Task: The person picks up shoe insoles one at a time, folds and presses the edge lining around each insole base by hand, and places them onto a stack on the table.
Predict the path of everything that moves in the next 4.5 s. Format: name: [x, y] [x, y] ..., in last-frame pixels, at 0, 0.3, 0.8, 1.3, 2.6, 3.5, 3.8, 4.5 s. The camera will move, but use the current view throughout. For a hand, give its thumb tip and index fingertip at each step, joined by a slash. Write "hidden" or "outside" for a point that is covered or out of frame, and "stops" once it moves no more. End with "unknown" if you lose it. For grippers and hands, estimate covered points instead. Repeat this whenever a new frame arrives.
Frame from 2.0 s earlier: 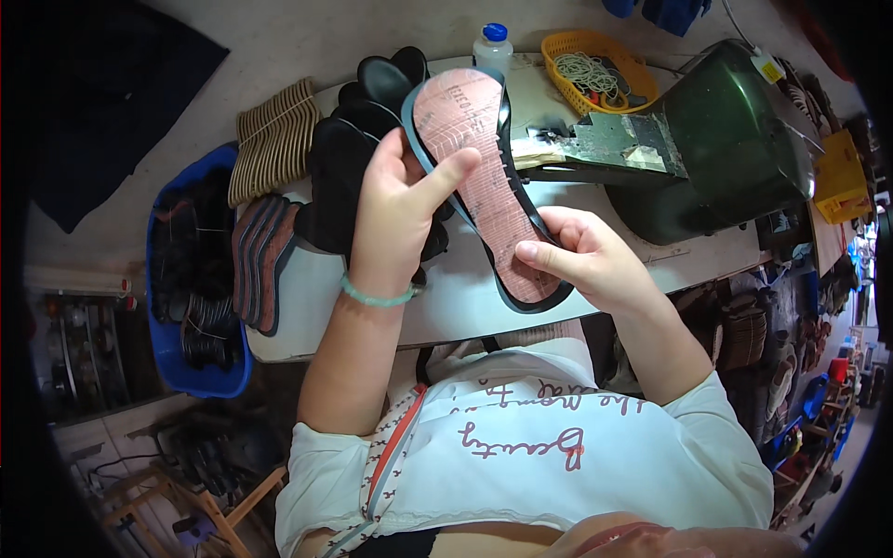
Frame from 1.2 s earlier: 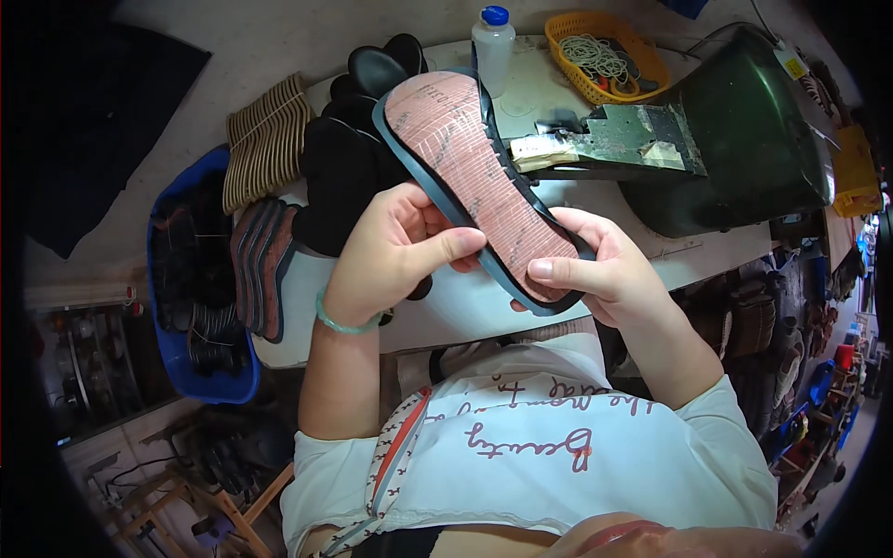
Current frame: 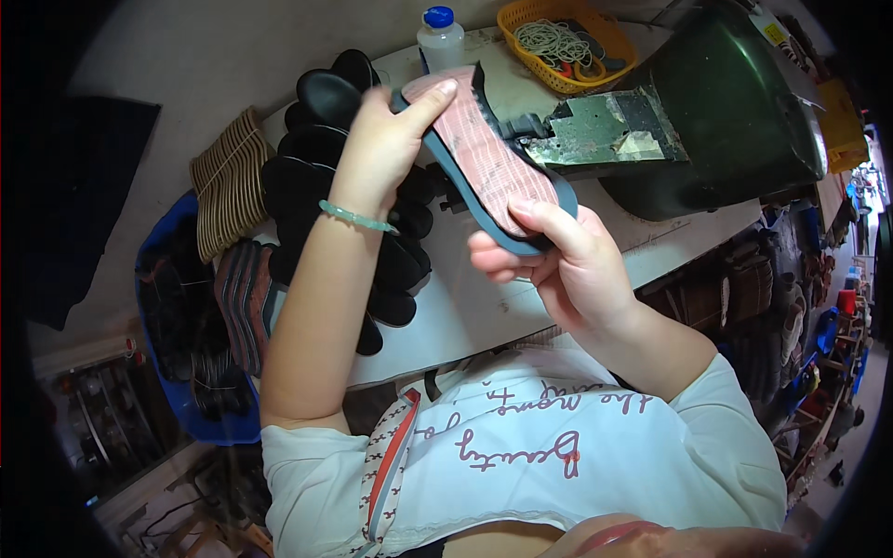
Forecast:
pink and black insole: [481, 156] [480, 145] [448, 141] [404, 154] [531, 234] [478, 178] [465, 168] [455, 153]
left hand: [447, 85]/[444, 98] [456, 150]/[476, 86] [457, 155]/[462, 133] [460, 157]/[458, 149] [488, 165]/[463, 202] [448, 105]/[435, 117] [446, 98]/[430, 103] [475, 136]/[461, 125]
right hand: [531, 200]/[491, 213] [510, 171]/[473, 180] [498, 169]/[468, 186] [511, 162]/[488, 186] [562, 228]/[530, 248] [526, 217]/[494, 211] [510, 191]/[480, 194] [517, 173]/[481, 198]

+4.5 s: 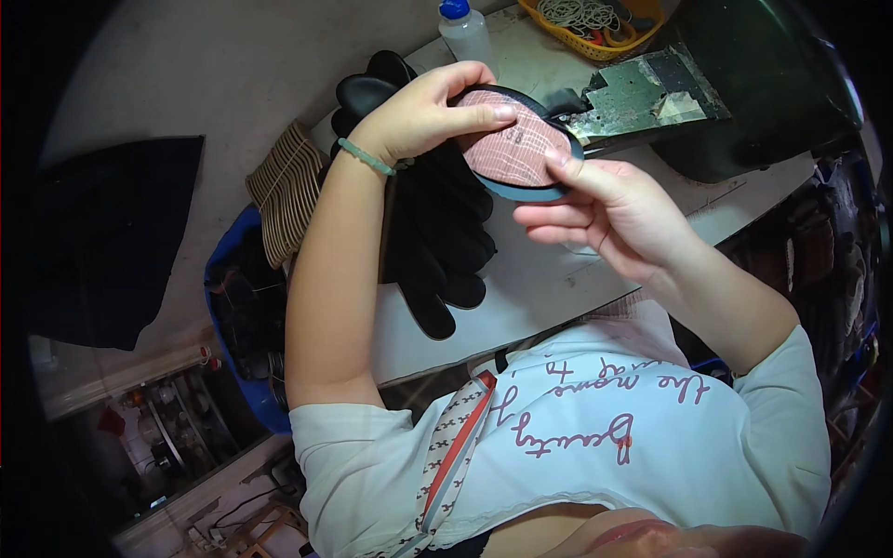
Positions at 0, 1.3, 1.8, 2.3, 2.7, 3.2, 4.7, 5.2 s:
pink and black insole: [500, 137] [552, 212] [560, 180] [504, 176] [494, 299] [478, 369] [473, 304] [519, 313]
left hand: [515, 117]/[502, 108] [522, 129]/[504, 173] [500, 100]/[478, 158] [420, 74]/[446, 95] [388, 299]/[498, 189] [390, 317]/[505, 240] [420, 289]/[471, 286] [530, 342]/[543, 297]
right hand: [560, 149]/[531, 176] [582, 235]/[583, 259] [584, 171]/[575, 200] [574, 209]/[529, 223] [597, 297]/[542, 329] [574, 410]/[530, 381] [555, 389]/[550, 366] [586, 307]/[582, 304]

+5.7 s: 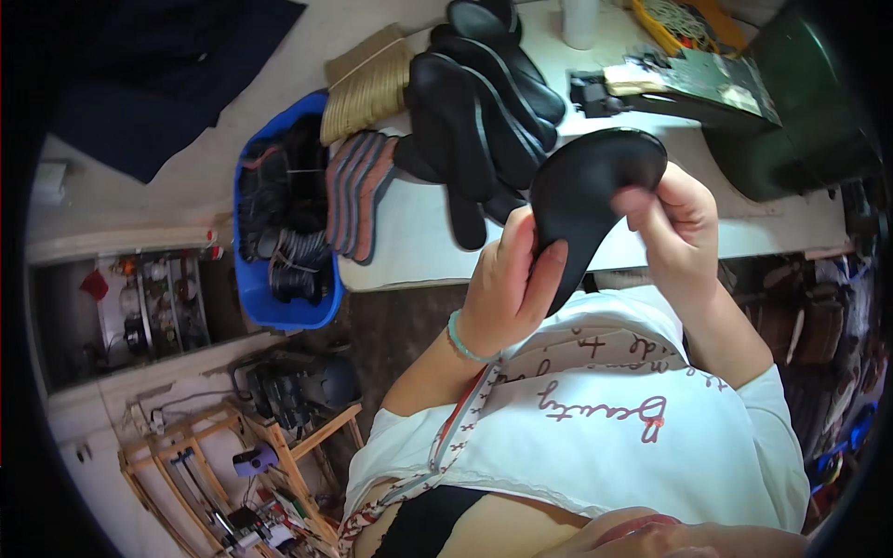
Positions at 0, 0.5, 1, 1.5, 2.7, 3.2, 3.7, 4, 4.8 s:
pink and black insole: [579, 206] [451, 143] stops
pink and black insole: [374, 193] [377, 181] [356, 199] [513, 184] [601, 202] [590, 208] [579, 193] [573, 188] [567, 245]
left hand: [551, 238]/[543, 203] [380, 203]/[368, 202] [347, 231]/[341, 241] [509, 242]/[499, 243] [601, 188]/[602, 176] [611, 219]/[595, 159] [590, 197]/[573, 139] [589, 191]/[559, 182] [571, 186]/[587, 155]
right hand: [609, 206]/[606, 156] [588, 252]/[590, 191] [544, 257]/[534, 233] [528, 223]/[521, 215] [626, 230]/[621, 174] [629, 232]/[625, 198] [601, 234]/[597, 201] [613, 210]/[624, 208] [649, 229]/[642, 221]

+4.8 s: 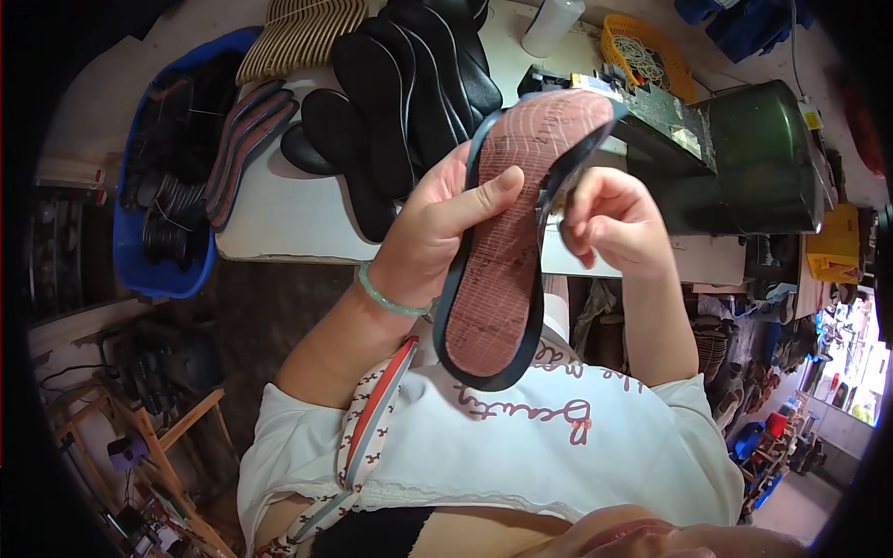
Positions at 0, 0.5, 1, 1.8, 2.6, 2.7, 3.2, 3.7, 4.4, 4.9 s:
pink and black insole: [513, 230] [519, 239] [500, 224] [489, 158] [539, 82] [537, 69] [561, 89] [580, 90] [573, 72] [552, 56]
left hand: [525, 169]/[541, 144] [539, 196]/[553, 177] [538, 224]/[515, 160] [511, 148]/[480, 125] [538, 75]/[524, 56] [534, 69]/[519, 50] [554, 60]/[554, 45] [573, 53]/[569, 59] [567, 61]/[588, 40] [559, 70]/[554, 62]
right hand: [591, 231]/[581, 223] [549, 247]/[545, 216] [547, 208]/[545, 215] [517, 224]/[509, 205] [580, 167]/[558, 145] [565, 162]/[559, 138] [596, 152]/[567, 141] [620, 128]/[589, 119] [603, 94]/[572, 85] [592, 87]/[560, 93]

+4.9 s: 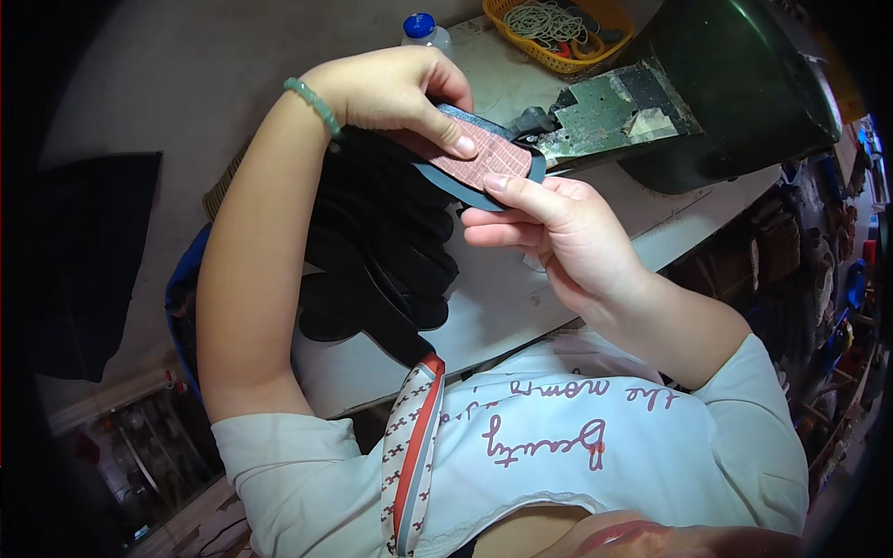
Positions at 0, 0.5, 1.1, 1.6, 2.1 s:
pink and black insole: [446, 151] [425, 211] [549, 252] [528, 211] [491, 184]
left hand: [465, 156]/[459, 135] [478, 171]/[462, 179] [506, 158]/[491, 211] [476, 120]/[453, 173] [443, 106]/[422, 147]
right hand: [503, 174]/[481, 191] [523, 160]/[514, 184] [558, 253]/[542, 253] [553, 203]/[529, 212] [531, 209]/[507, 212]

